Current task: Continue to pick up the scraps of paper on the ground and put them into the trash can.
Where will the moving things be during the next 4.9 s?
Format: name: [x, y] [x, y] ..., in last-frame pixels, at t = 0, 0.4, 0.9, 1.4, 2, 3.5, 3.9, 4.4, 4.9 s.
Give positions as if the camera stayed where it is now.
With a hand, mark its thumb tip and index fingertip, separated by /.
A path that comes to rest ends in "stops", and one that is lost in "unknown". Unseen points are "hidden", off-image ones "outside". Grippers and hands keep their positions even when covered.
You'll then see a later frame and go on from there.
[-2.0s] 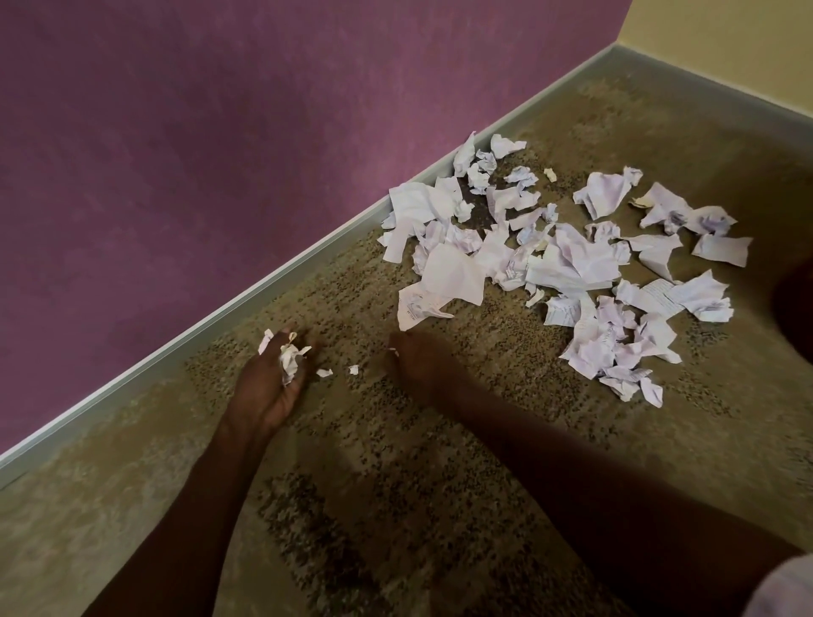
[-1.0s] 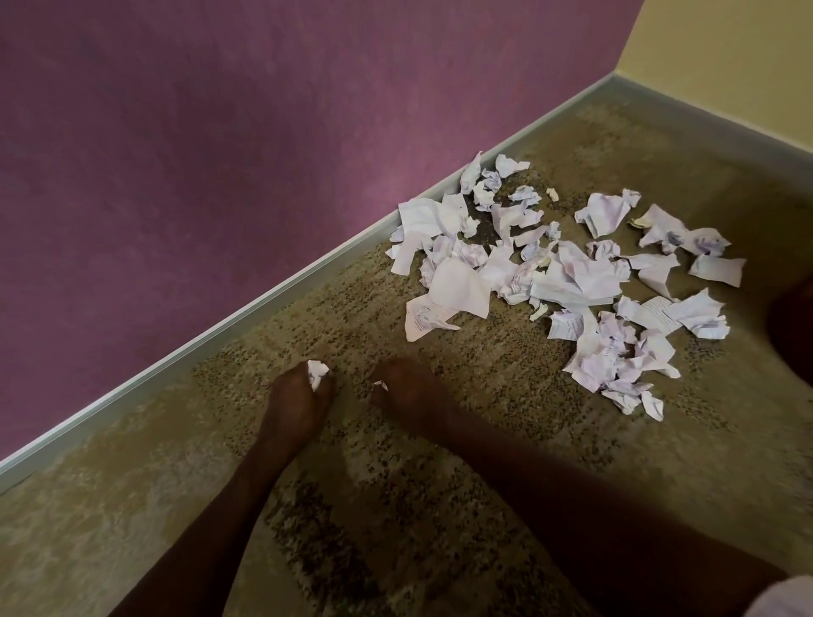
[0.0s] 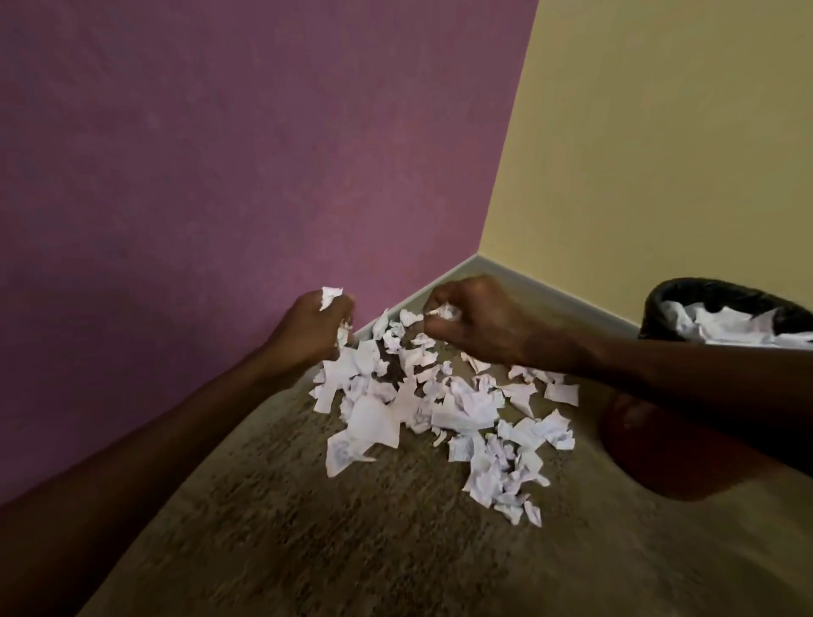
small bunch of white paper scraps: [333, 302] [491, 235] [745, 290] [743, 284] [705, 279] hidden hidden hidden hidden
small wad of white paper scraps: [443, 312] [591, 251] [794, 266] hidden hidden hidden hidden hidden hidden
handful of torn white paper: [466, 406] [466, 406] [466, 406] [466, 406] [466, 406] [475, 418] [463, 416] [460, 409] [486, 336]
handful of crumpled white paper: [500, 469] [500, 469] [500, 469] [500, 469] [500, 469] [499, 459] [497, 440] [505, 425] [549, 330]
left hand: [353, 295]/[353, 314] [511, 216]/[510, 255] [810, 212]/[750, 277] outside/[762, 251] [723, 187]/[723, 252] [483, 481]/[482, 421] [478, 447]/[468, 416] [458, 413]/[464, 389] [496, 344]/[491, 331]
right hand: [423, 320]/[425, 322] [569, 257]/[565, 263] [776, 269]/[775, 279] outside [771, 235]/[761, 250] [493, 506]/[497, 429] [493, 453]/[492, 422] [512, 436]/[508, 425] [548, 338]/[547, 331]

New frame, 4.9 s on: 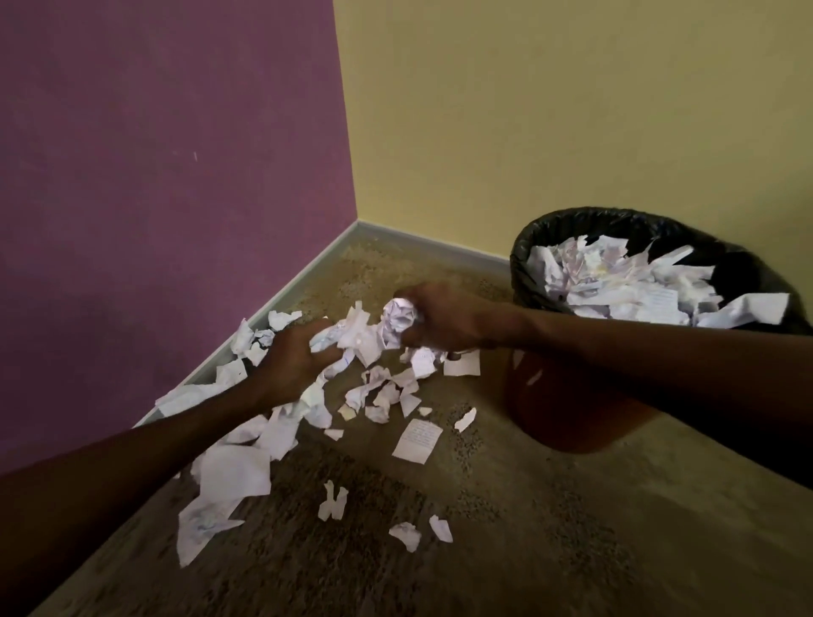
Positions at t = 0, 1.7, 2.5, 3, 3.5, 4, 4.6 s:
handful of torn white paper: [346, 335] [605, 321] hidden hidden hidden hidden hidden
handful of crumpled white paper: [400, 319] [629, 313] hidden hidden hidden hidden hidden
bunch of large white paper pieces: [238, 464] [238, 464] [238, 464] [238, 464] [264, 464] [302, 451] [280, 388]
bunch of white paper scraps: [426, 366] [426, 366] [426, 366] [415, 346] [385, 390] [367, 406] [356, 335]
left hand: [347, 348]/[342, 332] [634, 311]/[608, 289] [421, 265]/[415, 273] [344, 420]/[308, 360] [311, 408]/[252, 396] [312, 427]/[298, 403] [293, 348]/[280, 343]
right hand: [398, 332]/[398, 321] [628, 324]/[610, 300] [478, 277]/[472, 283] [403, 363]/[429, 335] [348, 378]/[378, 351] [359, 416]/[358, 398] [347, 327]/[357, 332]

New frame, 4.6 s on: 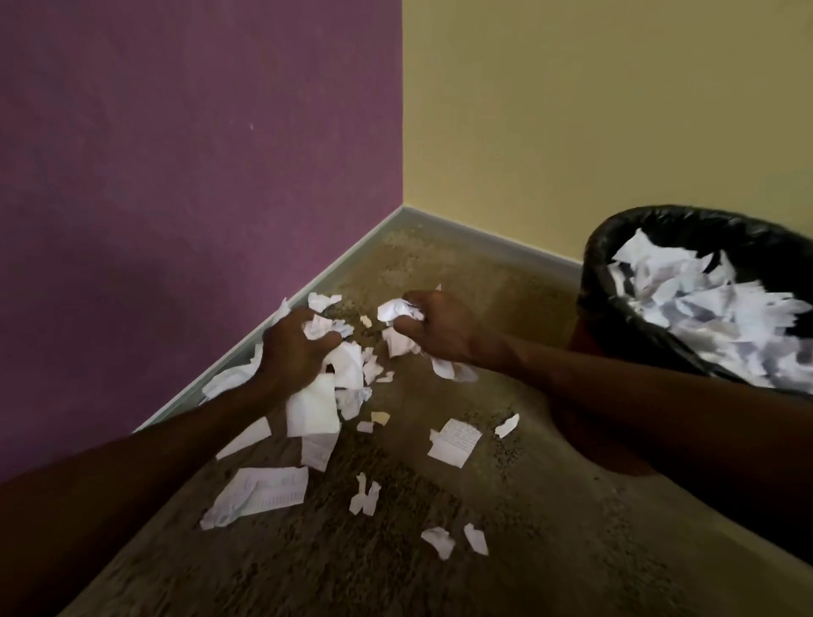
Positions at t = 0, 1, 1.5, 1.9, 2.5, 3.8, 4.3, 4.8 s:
bunch of large white paper pieces: [321, 375] [748, 257] [706, 323] stops
bunch of white paper scraps: [404, 327] outside [783, 309] [783, 309] hidden hidden hidden hidden
handful of torn paper strips: [260, 494] [260, 494] [260, 494] [260, 494] [260, 494] [305, 487] [324, 458] [330, 472]
handful of small paper scraps: [455, 441] [455, 441] [455, 441] [455, 441] [455, 441] [429, 466] [493, 433] [497, 428]
left hand: [337, 335]/[324, 328] [754, 168]/[722, 194] outside/[786, 162] [669, 71]/[677, 129] [535, 172]/[526, 218] [377, 501]/[320, 436] [348, 475]/[332, 453] [319, 497]/[320, 469]
right hand: [396, 319]/[406, 324] [790, 223]/outside [807, 249]/[790, 250] [679, 271]/[692, 270] [690, 218]/[688, 211] [432, 470]/[428, 462] [512, 413]/[515, 414] [493, 419]/[499, 428]

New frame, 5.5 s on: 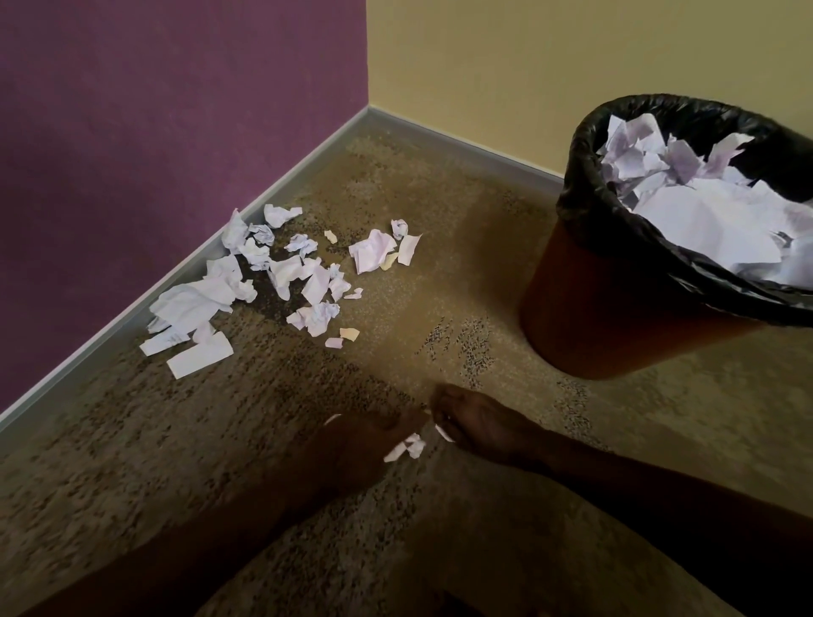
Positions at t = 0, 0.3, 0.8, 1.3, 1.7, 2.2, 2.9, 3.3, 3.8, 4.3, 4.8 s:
handful of torn paper strips: [400, 449] [407, 451] [271, 368] [303, 364] [278, 363] [264, 321] [432, 27] [661, 32] [625, 169] [625, 169] hidden
handful of small paper scraps: [443, 433] [430, 393] [312, 319] [300, 322] [297, 321] [336, 301] [505, 51] [735, 65] [700, 193] [700, 193] hidden
left hand: [392, 435]/[414, 410] [402, 447]/[398, 433] [264, 356]/[276, 361] [295, 348]/[297, 347] [263, 345]/[265, 342] [249, 307]/[248, 317] outside/[449, 9] outside/[707, 10] outside/[811, 31] outside [283, 178]/[273, 183]
right hand: [436, 415]/[434, 412] [436, 381]/[434, 386] [301, 327]/[322, 305] [303, 328]/[309, 319] [292, 322]/[289, 307] [324, 302]/[330, 309] [535, 3]/[557, 53] [806, 21]/[805, 59] outside outside [405, 177]/[410, 172]

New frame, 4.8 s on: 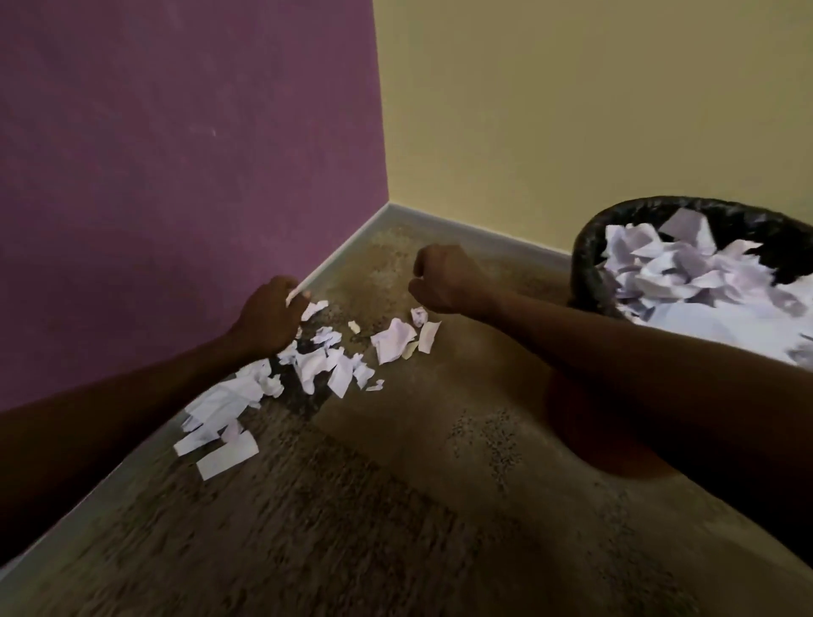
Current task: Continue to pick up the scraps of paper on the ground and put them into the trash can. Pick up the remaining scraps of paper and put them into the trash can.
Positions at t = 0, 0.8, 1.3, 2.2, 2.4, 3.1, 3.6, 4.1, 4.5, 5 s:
bunch of crumpled white sheets: [220, 408] [227, 411] [249, 406] [296, 282] [354, 220] [749, 164] [730, 222] [666, 266] [666, 266] hidden
wad of pinkish-white paper scraps: [395, 340] [375, 349] [341, 370] [394, 245] [439, 187] [797, 207] [742, 276] [742, 276] [742, 276] hidden
clump of white paper scraps: [269, 373] [269, 373] [269, 373] [269, 373] [269, 373] [269, 373] [269, 373] [269, 373] [269, 373] [292, 350]
left hand: [306, 291]/[298, 292] [271, 440]/[237, 388] [258, 399]/[261, 393] [315, 276]/[309, 291] [374, 216]/[370, 229] [806, 154]/[753, 178] [785, 189]/[755, 191] [531, 133]/[510, 129] [328, 262]/[326, 257] [325, 378]/[285, 329]
right hand: [418, 283]/[424, 276] [348, 378]/[364, 320] [333, 380]/[340, 359] [378, 259]/[401, 274] [425, 200]/[448, 220] outside outside [672, 153]/[677, 122] [438, 267]/[443, 244] [371, 337]/[372, 316]

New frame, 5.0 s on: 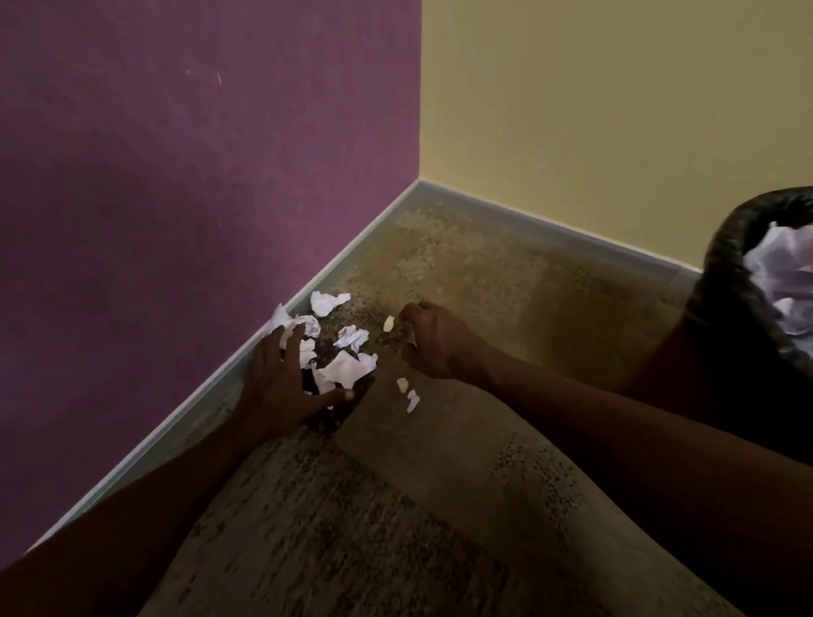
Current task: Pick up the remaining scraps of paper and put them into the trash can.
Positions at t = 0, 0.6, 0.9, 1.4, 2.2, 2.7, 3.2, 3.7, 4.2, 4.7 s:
clump of white paper scraps: [313, 357] [304, 349] [303, 348] [316, 352] [332, 359] [344, 371] [375, 331] [742, 117] outside outside
small clump of crumpled paper: [329, 303] [321, 301] [312, 322] [361, 337] [362, 347] [379, 353] [462, 263] outside outside outside
left hand: [351, 393]/[303, 329] [330, 364]/[278, 335] [320, 362]/[294, 340] [326, 366]/[310, 351] [331, 371]/[328, 349] [333, 389]/[326, 373] [374, 305]/[366, 298] outside/[780, 40] outside outside
right hand: [407, 345]/[408, 318] [322, 335]/[318, 299] [315, 329]/[306, 304] [345, 333]/[350, 318] [349, 368]/[352, 354] [371, 349]/[380, 347] [441, 256]/[465, 276] outside outside outside

